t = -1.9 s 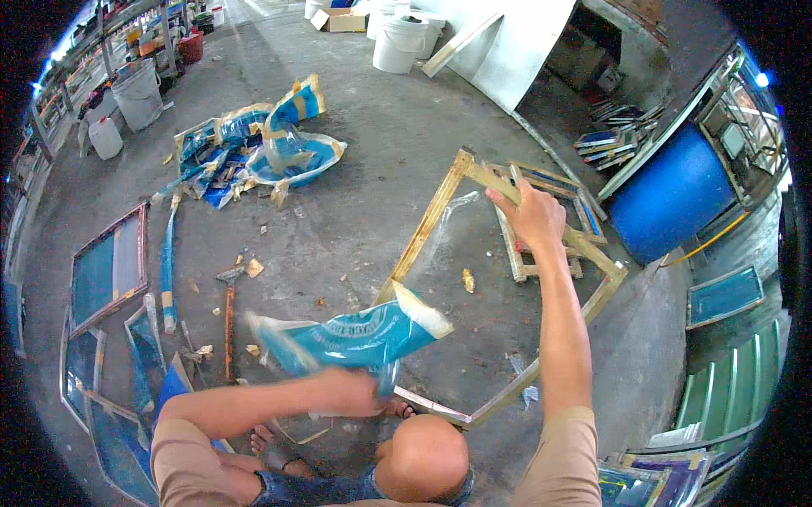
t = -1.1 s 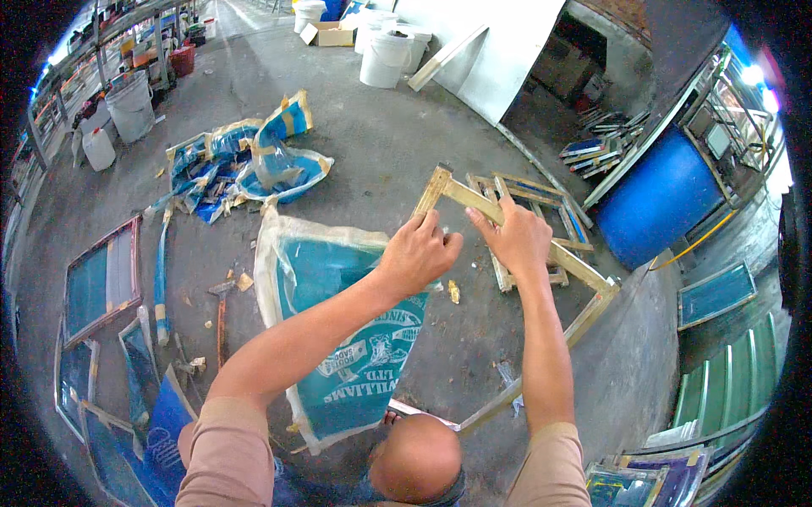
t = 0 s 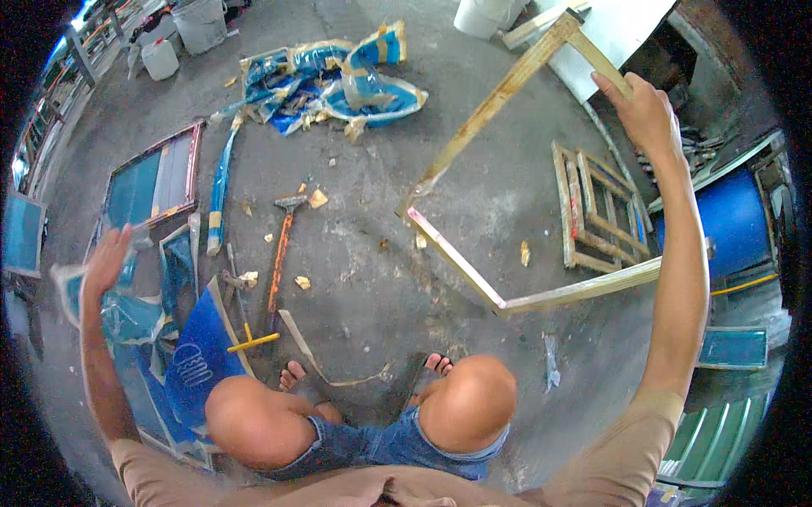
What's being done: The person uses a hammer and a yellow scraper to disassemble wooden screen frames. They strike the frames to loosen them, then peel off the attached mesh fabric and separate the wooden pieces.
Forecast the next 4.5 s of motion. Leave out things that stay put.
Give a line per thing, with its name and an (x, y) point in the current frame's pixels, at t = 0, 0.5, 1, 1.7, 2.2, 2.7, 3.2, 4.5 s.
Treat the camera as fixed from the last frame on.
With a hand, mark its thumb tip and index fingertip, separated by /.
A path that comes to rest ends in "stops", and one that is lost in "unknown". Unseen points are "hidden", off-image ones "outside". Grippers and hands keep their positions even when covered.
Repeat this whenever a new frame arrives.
bare wooden frame: (546, 190) (502, 151) (494, 151) (497, 139) (498, 140) (498, 135) (498, 141) (497, 135)
teal mesh sheet with white print: (121, 308) (151, 281) (112, 304) (160, 299) (169, 307) stops
left hand: (135, 237)/(126, 234) (86, 248)/(83, 257) (44, 300)/(41, 308) (100, 315)/(97, 310) (90, 289)/(74, 270) (378, 195)/(354, 211) (495, 234)/(494, 230) (409, 138)/(406, 140)
right hand: (598, 85)/(627, 103) (482, 57)/(525, 51) (487, 47)/(526, 49) (488, 46)/(516, 42) (485, 48)/(516, 43) (487, 46)/(524, 50) stops

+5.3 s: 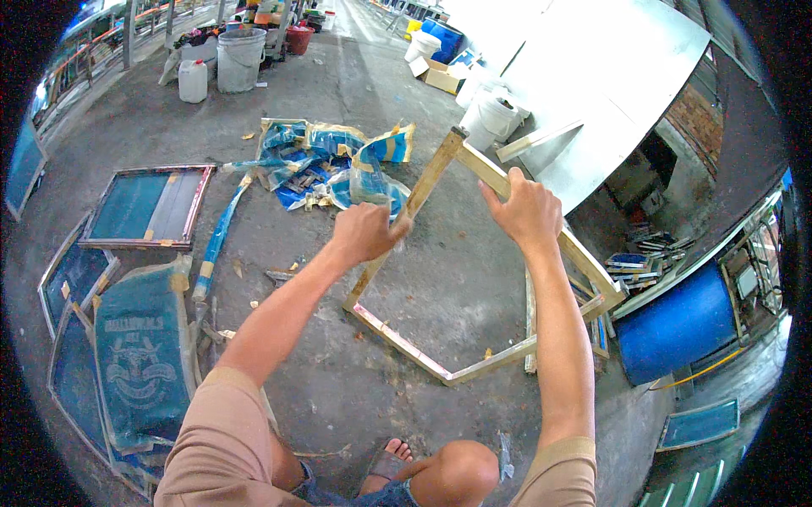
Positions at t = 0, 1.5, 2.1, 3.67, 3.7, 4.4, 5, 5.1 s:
bare wooden frame: (480, 264) (553, 330) (552, 273) (536, 392) (539, 391) (558, 313) stops
teal mesh sheet with white print: (140, 355) (140, 355) (140, 355) (140, 355) (140, 355) (140, 355) (127, 343) (121, 351)
left hand: (403, 218)/(379, 223) (292, 272)/(288, 274) (298, 259)/(296, 247) (287, 283)/(280, 276) (285, 285)/(280, 275) (209, 416)/(202, 414) (185, 375)/(175, 352) (174, 376)/(169, 360)
right hand: (484, 185)/(513, 190) (631, 273)/(634, 276) (638, 210)/(627, 210) (551, 466)/(536, 474) (547, 467)/(533, 474) (517, 365)/(516, 367) (390, 287)/(388, 284) (398, 297)/(397, 294)

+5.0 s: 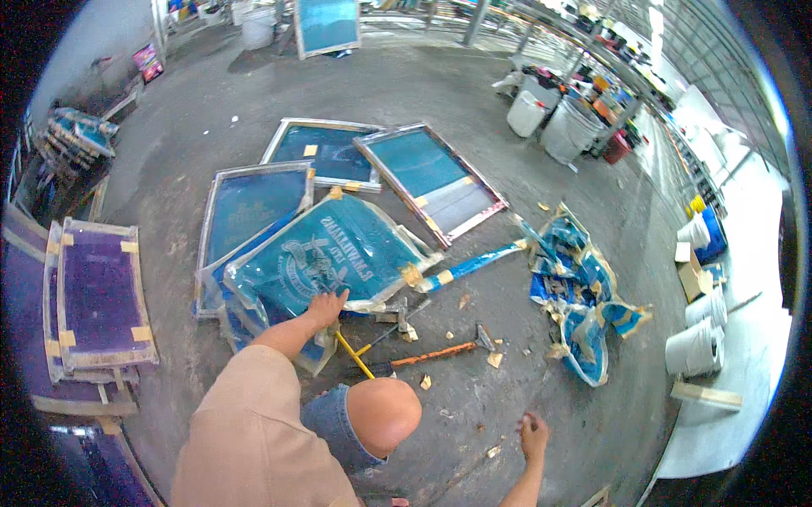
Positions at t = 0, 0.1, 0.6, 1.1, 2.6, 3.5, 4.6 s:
teal mesh sheet with white print: (330, 257) (319, 257) (353, 238) (423, 189) stops
dark blue mesh sheet with logo: (251, 298) (244, 295) (252, 272) (257, 264) hidden (575, 359) (575, 359)
blue screen frame with longhorn print: (251, 218) (251, 218) (251, 218) (251, 218) (335, 68) (620, 462) (593, 439)
orange-handled metal scraper: (434, 355) (434, 355) (434, 355) (434, 355) (434, 355) (435, 357) (395, 228)
torn teal mesh scrap: hidden hidden (397, 262) (389, 261) (426, 260) stops
left hand: (335, 311)/(347, 292) (328, 305)/(337, 292) (335, 236)/(335, 215) (300, 271)/(318, 264) (125, 132)/(160, 104) (414, 383)/(411, 374) (385, 258)/(384, 263)
right hand: (528, 419)/(529, 415) (522, 428)/(523, 425) (516, 437)/(519, 433) (519, 453)/(519, 453) (524, 345)/(521, 333) outside (596, 498)/(574, 503)

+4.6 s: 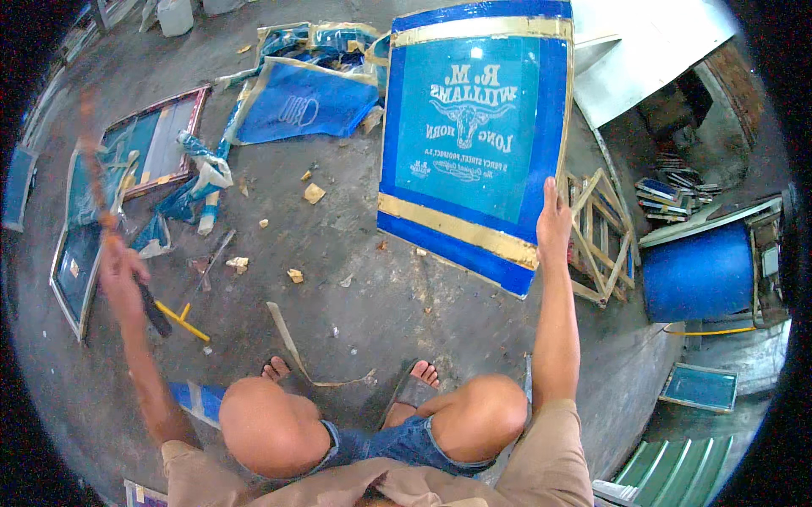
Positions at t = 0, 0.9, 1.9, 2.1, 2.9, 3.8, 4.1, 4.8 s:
blue screen frame with longhorn print: (472, 139) (481, 139) (523, 129) (526, 138) (411, 103) (527, 147) (545, 129) (516, 129)
orange-handled metal scraper: (108, 222) (357, 305) (383, 266) (324, 274) (311, 81) (298, 271) (420, 237) (383, 267)
left hand: (128, 246)/(136, 248) (322, 348)/(323, 324) (344, 304)/(341, 294) (282, 314)/(278, 305) (281, 88)/(287, 73) (259, 289)/(264, 275) (368, 273)/(379, 255) (359, 299)/(368, 296)
right hand: (551, 179)/(539, 205) (551, 164)/(541, 187) (546, 181)/(542, 196) (584, 210)/(572, 219) (526, 159)/(538, 167) (576, 198)/(563, 206) (561, 219)/(552, 222) (590, 149)/(584, 152)

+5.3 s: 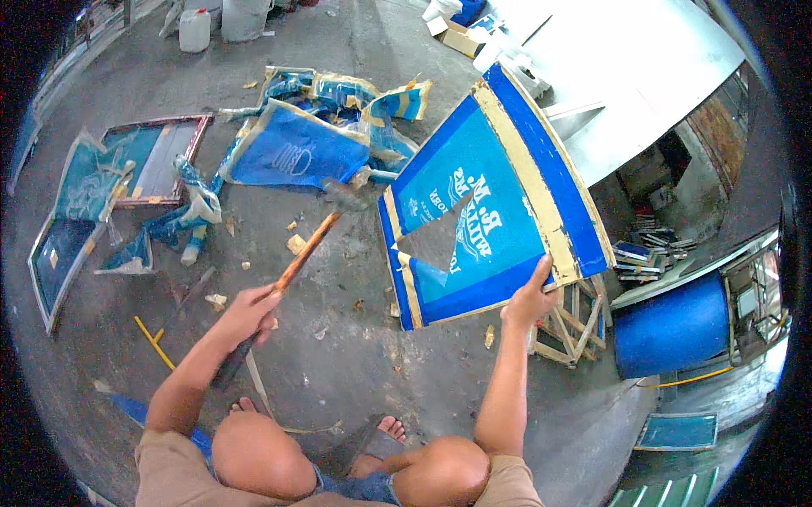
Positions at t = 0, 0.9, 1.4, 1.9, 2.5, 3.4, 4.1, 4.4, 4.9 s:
blue screen frame with longhorn print: (485, 215) (472, 224) (453, 212) (483, 238) (408, 287) (419, 303) (475, 288) (474, 331) (455, 327)
orange-handled metal scraper: (289, 273) (249, 278) (305, 230) (243, 329) (175, 327) stops
left hand: (280, 298)/(286, 290) (206, 294)/(213, 271) (272, 240)/(283, 223) (203, 344)/(205, 327) (386, 365)/(380, 353) (319, 301)/(313, 309) (451, 193)/(452, 181) (496, 231)/(502, 199) (462, 206)/(461, 189)
right hand: (547, 259)/(548, 255) (610, 236)/(595, 229) (595, 197)/(576, 204) (605, 253)/(586, 246) (539, 346)/(520, 330) (502, 383)/(483, 371) (560, 281)/(573, 263) (553, 259)/(562, 273) (523, 243)/(533, 263)

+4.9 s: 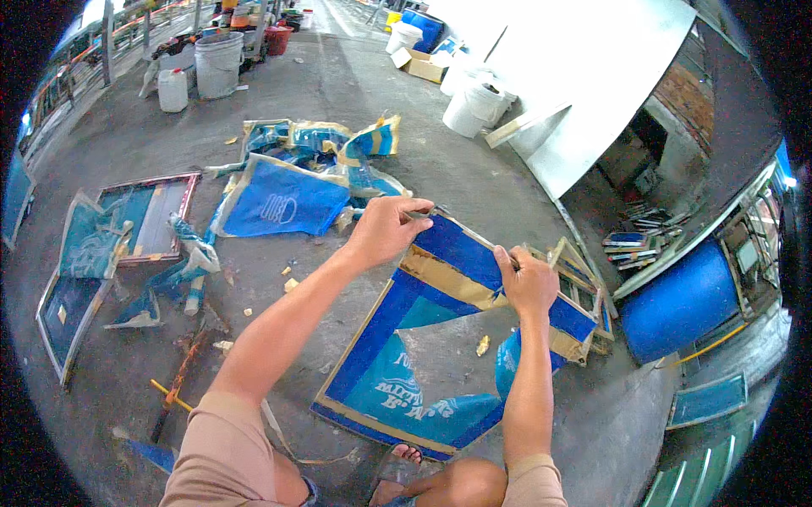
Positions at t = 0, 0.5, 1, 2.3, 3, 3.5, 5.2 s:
blue screen frame with longhorn print: (444, 340) (452, 342) (456, 342) (453, 344) (454, 346) (442, 347) (429, 347)
left hand: (431, 225)/(428, 209) (430, 217)/(427, 211) (427, 220)/(424, 216) (431, 277)/(415, 263) (453, 248)/(436, 234) (447, 303)/(423, 302) (402, 253)/(394, 245)
right hand: (496, 249)/(513, 267) (490, 248)/(508, 267) (488, 248)/(507, 267) (492, 236)/(487, 253) (493, 235)/(484, 253) (477, 233)/(483, 254) (472, 278)/(497, 260)

